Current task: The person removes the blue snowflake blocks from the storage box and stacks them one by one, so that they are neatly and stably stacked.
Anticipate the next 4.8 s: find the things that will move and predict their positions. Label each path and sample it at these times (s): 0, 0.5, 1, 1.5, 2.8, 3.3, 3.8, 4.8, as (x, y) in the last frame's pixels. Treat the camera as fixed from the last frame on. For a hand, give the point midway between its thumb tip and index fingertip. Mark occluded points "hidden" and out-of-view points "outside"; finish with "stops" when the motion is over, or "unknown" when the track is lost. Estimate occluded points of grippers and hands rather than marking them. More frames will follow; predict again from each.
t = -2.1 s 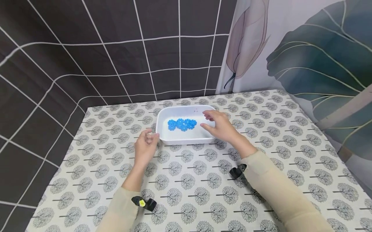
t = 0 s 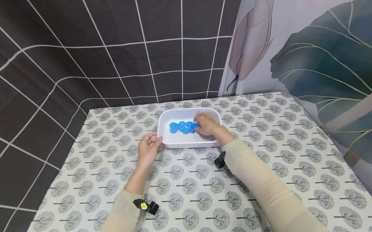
blue snowflake block: (196, 125) (196, 124) (195, 120) (198, 117) (228, 120) (229, 126) stops
right hand: (196, 126) (197, 124) (195, 122) (198, 119) (230, 121) (230, 125) (228, 112) (203, 112)

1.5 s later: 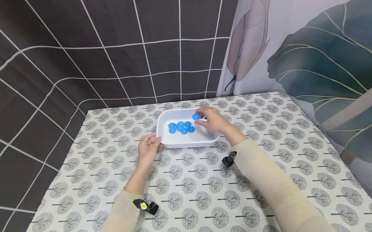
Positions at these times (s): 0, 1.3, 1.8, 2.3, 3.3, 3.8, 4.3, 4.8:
blue snowflake block: (196, 117) (227, 119) (227, 125) stops
right hand: (197, 119) (228, 120) (228, 125) (226, 112) (201, 113) (193, 121) (193, 128) (193, 130)

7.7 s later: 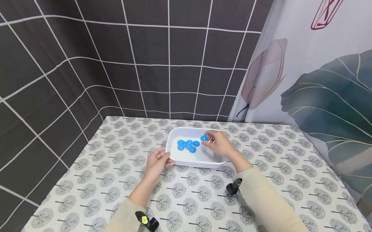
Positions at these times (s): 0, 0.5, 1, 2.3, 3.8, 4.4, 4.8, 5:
blue snowflake block: (205, 138) (218, 134) (228, 135) (237, 150) (235, 152) stops
right hand: (205, 140) (219, 135) (229, 136) (239, 151) (236, 140) (229, 136) (225, 134) (222, 134)

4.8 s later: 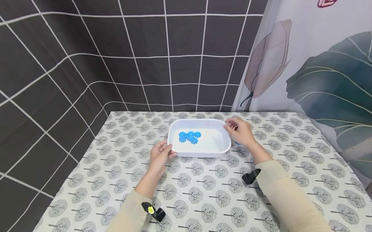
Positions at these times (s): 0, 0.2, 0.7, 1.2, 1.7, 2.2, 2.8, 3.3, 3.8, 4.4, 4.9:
right hand: (228, 124) (225, 124) (212, 127) (202, 129) (196, 134) (196, 135) (194, 135) (195, 137) (197, 141) (197, 140) (199, 137)

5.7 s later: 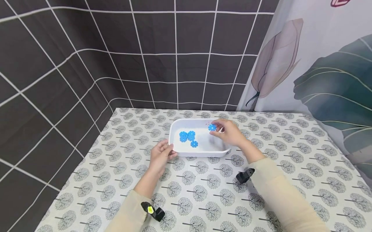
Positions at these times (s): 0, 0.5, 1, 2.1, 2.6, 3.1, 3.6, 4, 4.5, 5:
blue snowflake block: (212, 128) (222, 126) (229, 127) (242, 133) (245, 138) stops
right hand: (214, 129) (223, 127) (230, 128) (244, 134) (247, 139) (247, 140) (242, 128) (231, 124) (222, 126) (208, 133)

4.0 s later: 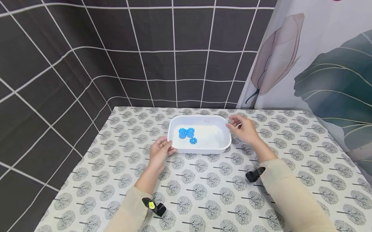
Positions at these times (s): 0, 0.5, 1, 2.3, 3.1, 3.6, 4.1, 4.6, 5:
blue snowflake block: (193, 140) (193, 140) (193, 140) (194, 145) (199, 141) (200, 138) (211, 129) (219, 125) (224, 124)
right hand: (231, 122) (222, 124) (208, 132) (197, 147) (199, 143) (200, 140) (212, 130) (221, 125) (226, 125)

